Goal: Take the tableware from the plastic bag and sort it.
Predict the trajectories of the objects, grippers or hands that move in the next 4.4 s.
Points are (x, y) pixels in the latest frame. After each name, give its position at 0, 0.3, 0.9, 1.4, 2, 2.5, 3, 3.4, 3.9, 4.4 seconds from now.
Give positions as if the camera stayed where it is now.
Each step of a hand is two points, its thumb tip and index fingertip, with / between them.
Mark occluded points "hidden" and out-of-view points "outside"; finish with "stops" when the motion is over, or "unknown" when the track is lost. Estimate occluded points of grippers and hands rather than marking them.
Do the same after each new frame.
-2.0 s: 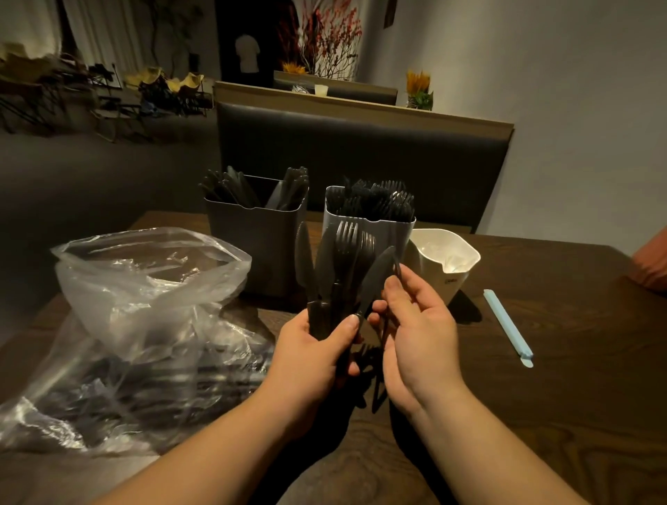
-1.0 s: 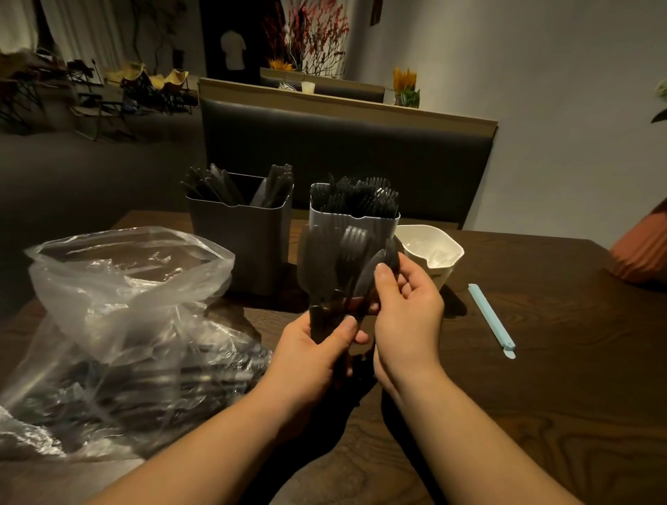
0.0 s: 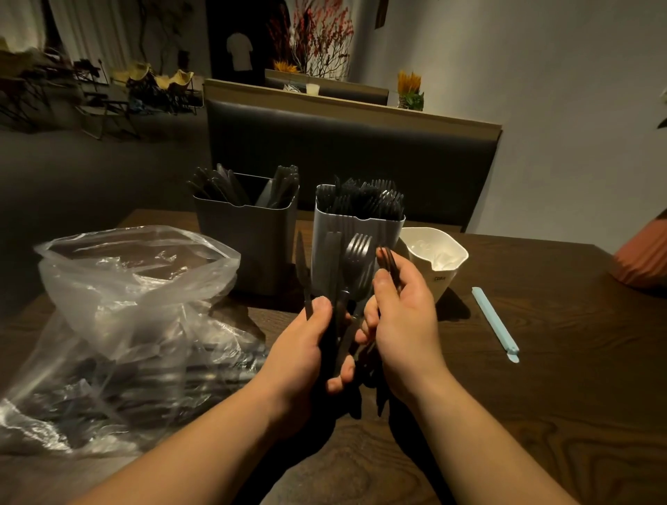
small bunch of black plastic knives: (325, 302) (335, 300) (318, 297) (292, 284) (292, 281) (289, 283) (315, 288) (304, 291) (276, 285) (316, 285)
small bunch of black plastic forks: (365, 292) (377, 285) (408, 268) (429, 149) (410, 152) (366, 190) hidden hidden hidden hidden
left hand: (333, 297)/(354, 317) (354, 308)/(364, 307) (320, 299)/(338, 310) (296, 286)/(313, 298) (298, 284)/(316, 296) (295, 282)/(312, 295) (320, 294)/(339, 308) (314, 295)/(328, 308) (296, 278)/(313, 278) (325, 296)/(330, 291)
right hand: (377, 269)/(373, 245) (358, 264)/(367, 259) (422, 228)/(408, 216) (458, 61)/(433, 114) (408, 82)/(402, 125) (350, 198)/(351, 180) (336, 207)/(327, 234) (423, 152)/(409, 167) (335, 316)/(329, 329) (337, 277)/(328, 264)

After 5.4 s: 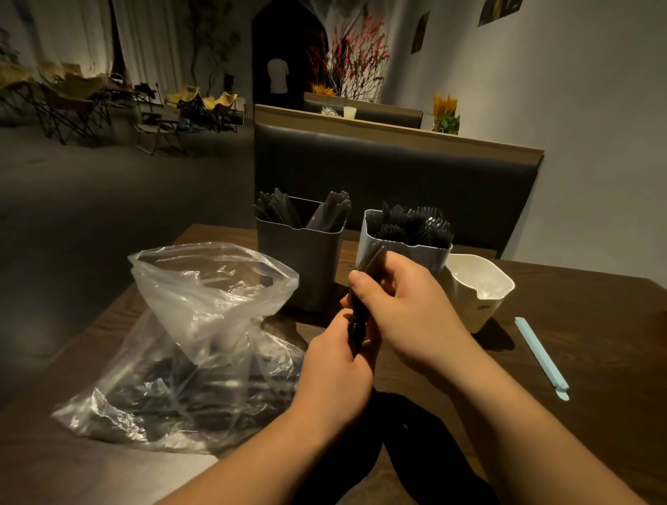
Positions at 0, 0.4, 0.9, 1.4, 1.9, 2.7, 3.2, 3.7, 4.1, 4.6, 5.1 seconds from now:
clear plastic bag: (198, 349) (198, 349) (198, 349) (212, 368) (226, 328) (213, 353) (214, 320) (225, 349) (237, 360) (250, 367) (235, 353)
small bunch of black plastic knives: (362, 302) (352, 236) (364, 177) (315, 202) hidden hidden hidden hidden hidden hidden hidden
large bunch of black plastic cutlery: (198, 394) (198, 394) (198, 394) (198, 394) (194, 386) (188, 373) (190, 374) (230, 337) (239, 330) (245, 335) (288, 241)
left hand: (364, 343)/(378, 326) (370, 292)/(349, 270) (363, 308)/(356, 298) (243, 284)/(255, 252) (175, 476)/(199, 416) outside/(93, 447) (138, 402)/(162, 358) (118, 420)/(118, 392) (198, 372)/(176, 384) (184, 416)/(175, 379) (156, 416)/(158, 364)
right hand: (348, 272)/(349, 279) (350, 192)/(343, 195) (390, 129)/(390, 127) (318, 210)/(328, 187) (209, 363)/(203, 346) (210, 409)/(202, 355) (209, 404)/(192, 360) (239, 374)/(219, 327) (242, 364)/(217, 326) (239, 374)/(206, 326) (232, 246)/(244, 196)

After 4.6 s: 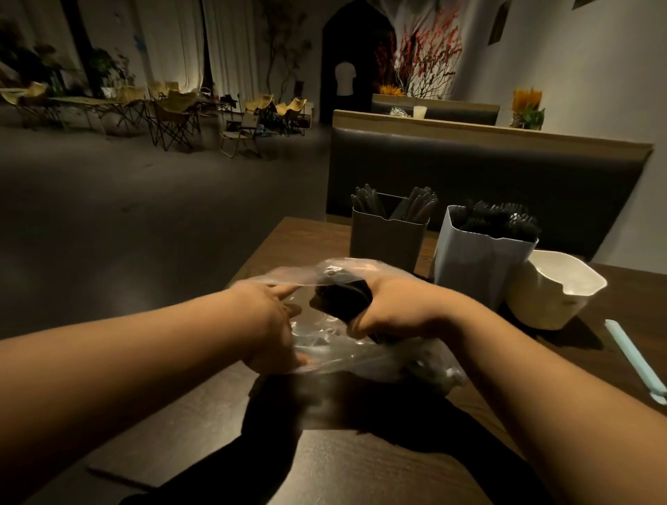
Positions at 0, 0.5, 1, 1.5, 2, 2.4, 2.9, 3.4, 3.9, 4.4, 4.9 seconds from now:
clear plastic bag: (344, 333) (332, 321) (338, 320) (340, 308) (327, 312) (335, 313) (347, 304) stops
large bunch of black plastic cutlery: (349, 302) (405, 227) (437, 238) (484, 241) (498, 273) (552, 301) (660, 319) outside (645, 317) (592, 313) (514, 303)
left hand: (303, 358)/(289, 334) (280, 357)/(275, 322) (392, 383)/(384, 350) (371, 301)/(363, 315) (357, 305)/(364, 304) (373, 295)/(383, 284) (530, 292)/(547, 290) (567, 244)/(577, 245) (573, 262)/(562, 256) (577, 376)/(536, 306) (525, 355)/(510, 345)
right hand: (349, 329)/(322, 291) (361, 225)/(371, 188) (400, 232)/(426, 201) (440, 230)/(448, 237) (456, 259)/(468, 263) (507, 272)/(518, 276) (619, 286)/(628, 284) (639, 296)/(658, 294) (592, 287)/(590, 284) (530, 290)/(530, 292) (525, 280)/(515, 273)

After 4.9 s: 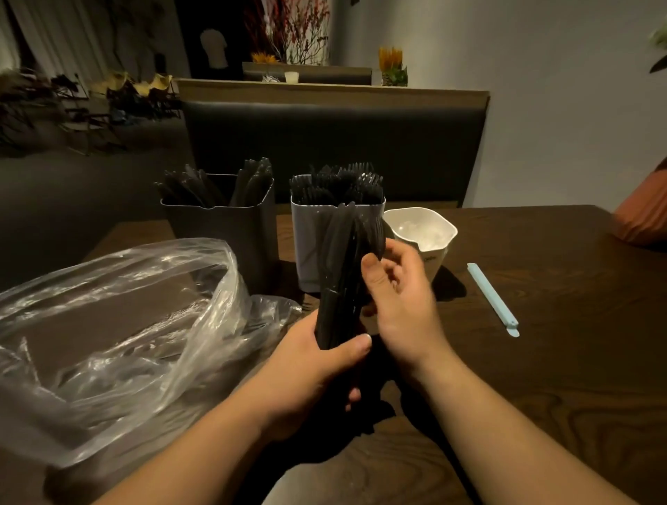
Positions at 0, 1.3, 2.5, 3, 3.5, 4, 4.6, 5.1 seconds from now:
large bunch of black plastic cutlery: (344, 292) (346, 291) (349, 291) (343, 296) (343, 297) (325, 289) (261, 262) (264, 263)
few black plastic forks: hidden (375, 271) (385, 271) (392, 277) (389, 278) (417, 270) (383, 145) (351, 179)
left hand: (379, 342)/(372, 328) (382, 340)/(359, 299) (380, 344)/(364, 304) (367, 321)/(364, 305) (366, 309)/(375, 311) (350, 312)/(346, 299) (299, 277)/(299, 289) (303, 277)/(297, 269)
right hand: (360, 256)/(364, 243) (368, 263)/(377, 244) (384, 254)/(371, 258) (395, 257)/(383, 256) (402, 251)/(387, 249) (443, 241)/(433, 226) (404, 115)/(401, 94) (352, 192)/(340, 173)

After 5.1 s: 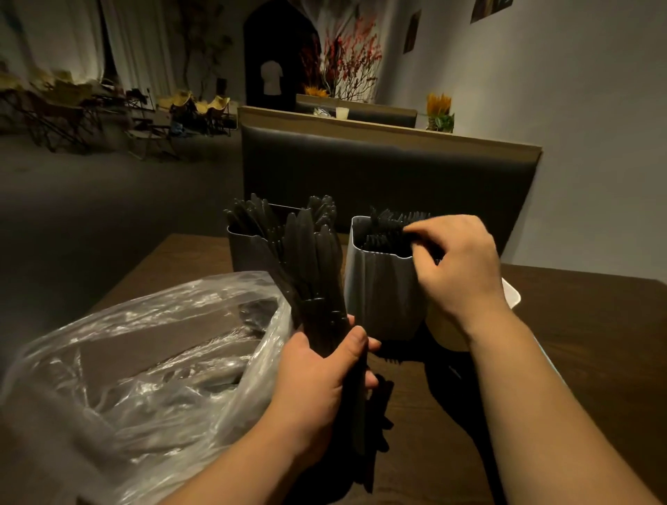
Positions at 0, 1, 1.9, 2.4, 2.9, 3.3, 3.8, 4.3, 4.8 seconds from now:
large bunch of black plastic cutlery: (321, 307) (327, 315) (290, 313) (247, 287) (256, 303) (257, 303) (311, 334) (306, 325) (309, 330)
black plastic knife: hidden (405, 280) (451, 293) (368, 196) (322, 209) hidden hidden hidden hidden
black plastic fork: hidden hidden hidden hidden (285, 272) (288, 277) (486, 180) (418, 223) hidden
left hand: (361, 329)/(352, 317) (389, 352)/(360, 331) (340, 307)/(336, 328) (296, 310)/(293, 320) (298, 314)/(301, 339) (306, 329)/(302, 341) (347, 369)/(335, 374) (348, 370)/(338, 361) (341, 366)/(335, 355)
right hand: (417, 244)/(405, 223) (417, 223)/(411, 225) (371, 304)/(356, 297) (429, 91)/(382, 119) (340, 145)/(313, 168) (300, 192)/(290, 198) (534, 133)/(546, 125) (405, 228)/(408, 224) (323, 250)/(316, 234)

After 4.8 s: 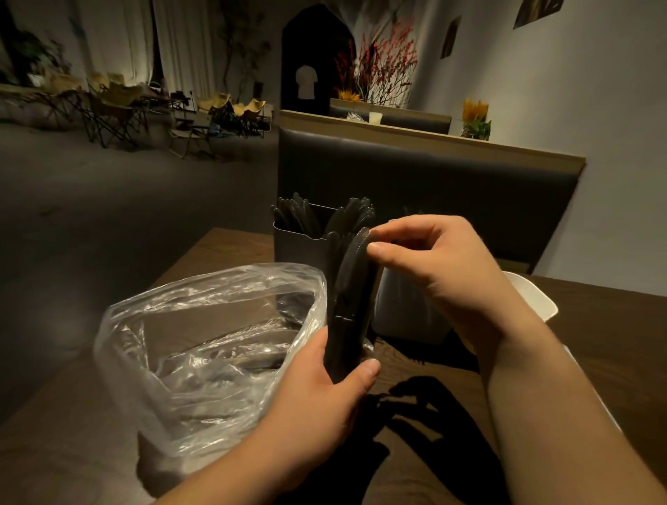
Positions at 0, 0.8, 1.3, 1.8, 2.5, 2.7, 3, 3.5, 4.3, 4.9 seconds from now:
large bunch of black plastic cutlery: (347, 323) (326, 321) (324, 307) (313, 308) (303, 308) (301, 308) (295, 308) (294, 306) (306, 305) (303, 301)
black plastic knife: (352, 297) (408, 204) (357, 214) hidden hidden hidden hidden hidden hidden hidden
black plastic knife: hidden hidden hidden (349, 285) (388, 274) (384, 285) (355, 308) (352, 309) hidden hidden
left hand: (376, 359)/(371, 347) (324, 313)/(354, 363) (336, 311)/(345, 332) (336, 315)/(343, 313) (342, 320)/(337, 345) (340, 321)/(325, 332) (336, 317)/(325, 345) (329, 309)/(321, 331) (320, 305)/(336, 322) (316, 307)/(330, 317)
right hand: (367, 249)/(361, 234) (473, 168)/(480, 161) (369, 228)/(357, 200) (338, 264)/(345, 249) (401, 233)/(419, 198) (385, 252)/(398, 243) (348, 319)/(332, 298) (331, 278)/(330, 270) (330, 262)/(311, 252) (324, 264)/(309, 260)

